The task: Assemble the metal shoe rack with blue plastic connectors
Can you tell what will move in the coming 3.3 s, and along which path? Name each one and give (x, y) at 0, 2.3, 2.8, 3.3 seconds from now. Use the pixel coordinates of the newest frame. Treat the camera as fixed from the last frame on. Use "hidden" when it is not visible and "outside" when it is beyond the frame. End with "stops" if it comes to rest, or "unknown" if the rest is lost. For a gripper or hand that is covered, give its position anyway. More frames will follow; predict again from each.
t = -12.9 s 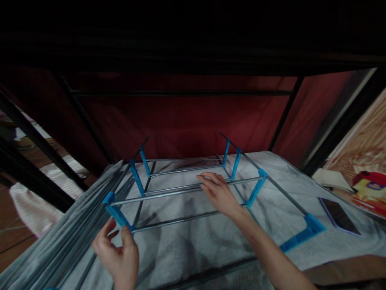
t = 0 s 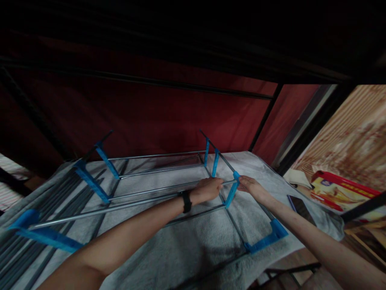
metal shoe rack frame with blue connectors: (175, 205) (169, 217) stops

